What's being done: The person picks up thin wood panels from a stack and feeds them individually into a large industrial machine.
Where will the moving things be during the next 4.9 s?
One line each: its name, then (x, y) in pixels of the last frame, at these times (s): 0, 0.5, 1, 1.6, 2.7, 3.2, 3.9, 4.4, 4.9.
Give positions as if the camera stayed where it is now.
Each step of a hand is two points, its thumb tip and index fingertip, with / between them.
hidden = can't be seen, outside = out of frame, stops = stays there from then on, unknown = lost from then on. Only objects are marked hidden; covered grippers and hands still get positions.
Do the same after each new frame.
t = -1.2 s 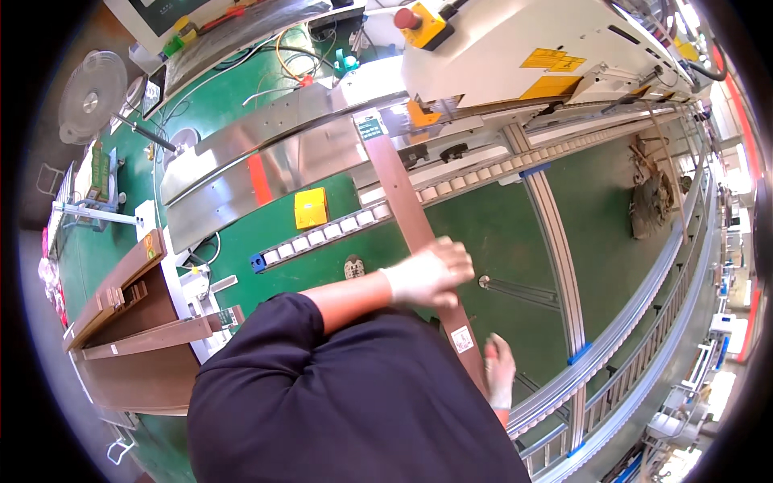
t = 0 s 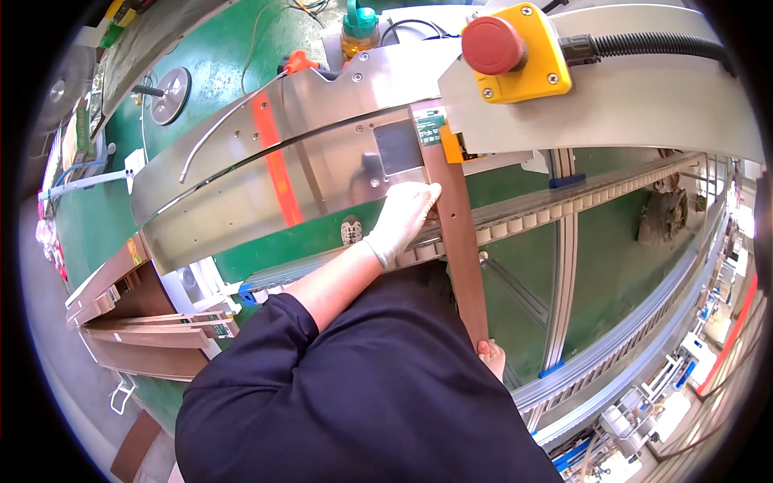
narrow brown wood panel: (460, 248) (530, 238) (575, 219) (696, 315) stops
narrow brown wood panel: (145, 332) (145, 332) (145, 332) (145, 332) (171, 326) (206, 316) (290, 328) (407, 266) (424, 275)
left hand: (437, 188)/(441, 203) (506, 166)/(505, 180) (538, 201)/(532, 186) (305, 284)/(292, 269) (269, 332)/(252, 313) (222, 331)/(201, 303) (355, 384)/(353, 377) (434, 388)/(450, 378) (436, 391)/(452, 383)
right hand: (481, 341)/(479, 352) (527, 319)/(521, 327) (582, 267)/(580, 270) (435, 223)/(439, 214) (278, 317)/(255, 293) (456, 262)/(457, 233) (598, 338)/(602, 332) (506, 441)/(505, 440) (480, 442)/(482, 444)

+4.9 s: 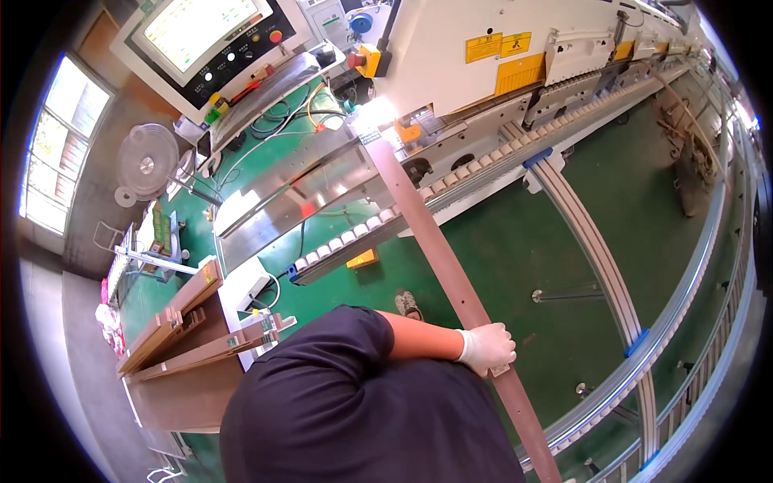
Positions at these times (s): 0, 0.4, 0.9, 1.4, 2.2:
narrow brown wood panel: (461, 292) (444, 260) (419, 228) (426, 223) (472, 207)
left hand: (485, 374)/(501, 360) (436, 243)/(432, 219) (386, 187)/(394, 198) (386, 180)/(397, 192) (429, 162)/(438, 175)
right hand: (583, 474)/(586, 477) (473, 307)/(482, 294) (468, 314)/(479, 323) (475, 309)/(489, 330) (524, 279)/(536, 304)

